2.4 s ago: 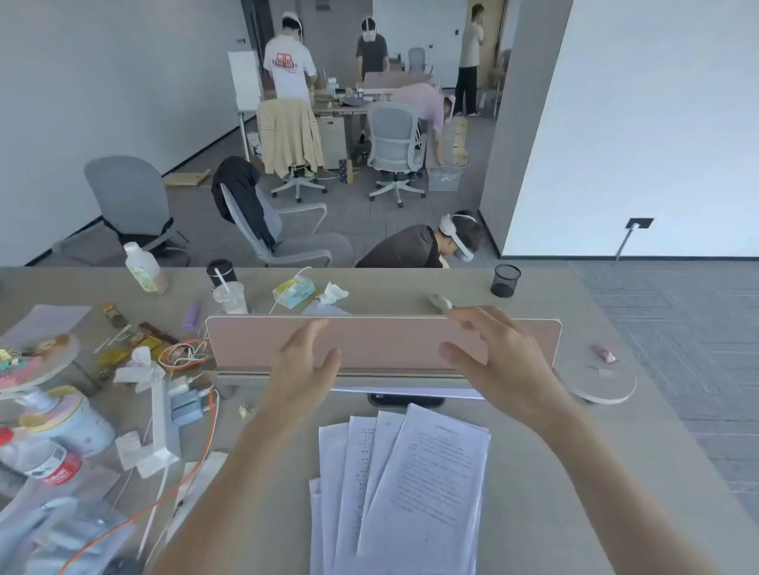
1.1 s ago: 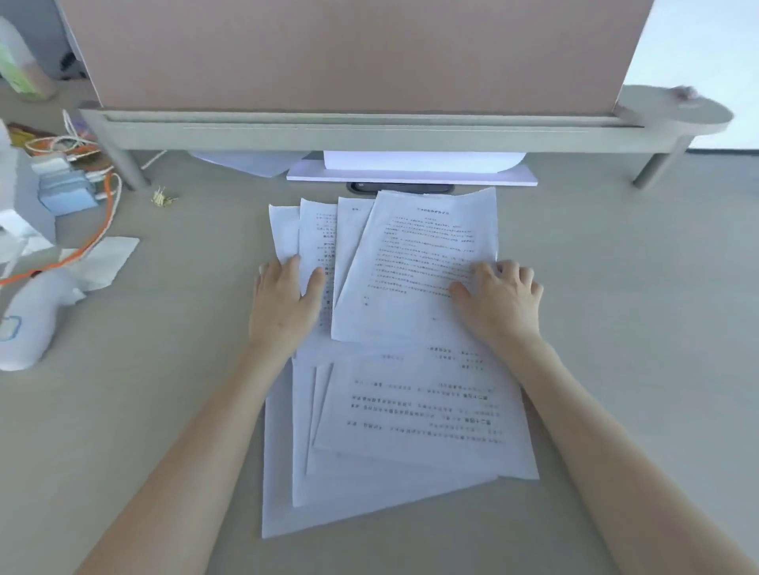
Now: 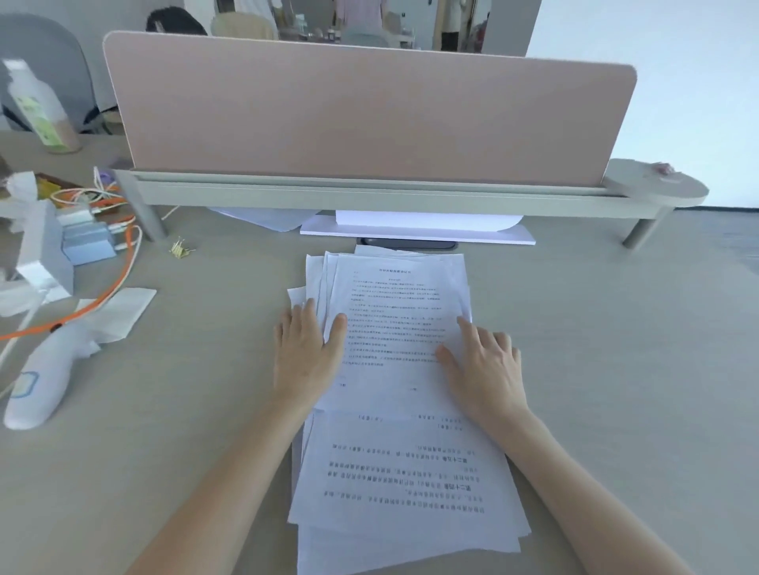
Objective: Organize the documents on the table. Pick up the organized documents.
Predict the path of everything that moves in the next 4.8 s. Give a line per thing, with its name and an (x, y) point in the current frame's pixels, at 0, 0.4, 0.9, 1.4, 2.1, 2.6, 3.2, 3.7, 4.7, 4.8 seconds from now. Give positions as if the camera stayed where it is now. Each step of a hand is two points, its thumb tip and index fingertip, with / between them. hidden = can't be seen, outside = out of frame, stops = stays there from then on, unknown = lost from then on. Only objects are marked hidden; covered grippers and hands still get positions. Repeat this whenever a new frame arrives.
stack of printed white documents: (397, 397) (409, 416) (410, 414) (434, 418) (426, 405) (438, 299) (457, 243) (433, 293) (465, 323) (460, 324)
left hand: (340, 313)/(318, 307) (328, 301)/(322, 300) (319, 329)/(312, 317) (364, 322)/(350, 316) (360, 351)/(357, 318) (352, 248)/(349, 225) (365, 212)/(356, 197) (369, 258)/(362, 237) (385, 262)/(375, 238) (385, 285)/(378, 255)
right hand: (443, 344)/(461, 317) (465, 340)/(478, 315) (480, 344)/(473, 314) (485, 356)/(474, 345) (484, 345)/(472, 343) (501, 262)/(492, 239) (503, 196)/(510, 165) (487, 188)/(513, 144) (517, 193)/(523, 130) (521, 187)/(519, 134)

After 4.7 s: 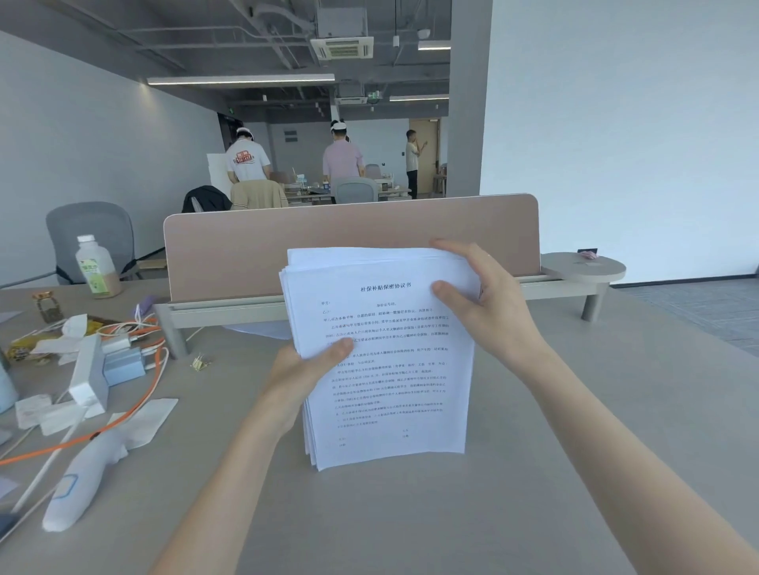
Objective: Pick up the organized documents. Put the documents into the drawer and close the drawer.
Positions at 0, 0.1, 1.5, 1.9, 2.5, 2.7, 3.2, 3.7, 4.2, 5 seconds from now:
stack of printed white documents: (384, 356) (384, 359) (395, 333) (393, 332) (439, 361) (509, 401) outside outside outside outside
left hand: (356, 341)/(352, 329) (359, 358)/(356, 341) (370, 358)/(371, 360) (371, 370)/(374, 363) (419, 380)/(422, 381) (483, 416)/(490, 416) outside outside outside outside
right hand: (438, 285)/(433, 249) (440, 282)/(431, 251) (446, 340)/(447, 335) (441, 358)/(440, 361) (494, 379)/(497, 386) (578, 428)/(577, 435) outside outside unknown

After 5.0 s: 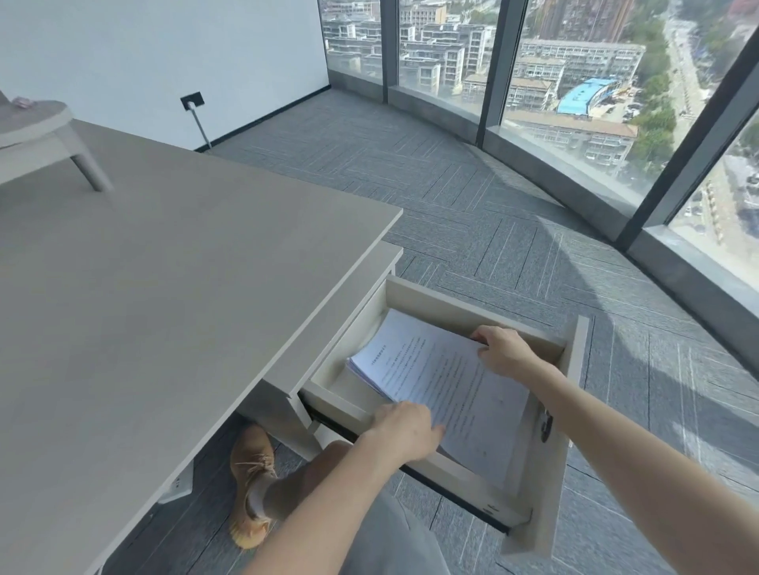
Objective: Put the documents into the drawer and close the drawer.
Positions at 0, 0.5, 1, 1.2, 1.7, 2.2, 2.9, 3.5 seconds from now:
light gray desk drawer: (448, 409) (448, 409) (448, 409) (445, 401) (402, 383) (376, 365) (349, 367) (349, 361)
left hand: (443, 422)/(415, 431) (418, 367)/(401, 369) (357, 304)/(347, 250) (336, 327)/(333, 262) (339, 319)/(335, 258) (321, 309)/(333, 259) (318, 308)/(332, 257) (325, 318)/(332, 258)
right hand: (487, 353)/(473, 342) (483, 348)/(476, 325) (592, 419)/(599, 371) (567, 433)/(570, 383) (491, 398)/(511, 348) (412, 362)/(435, 320) (347, 340)/(376, 298) (345, 339)/(377, 298)

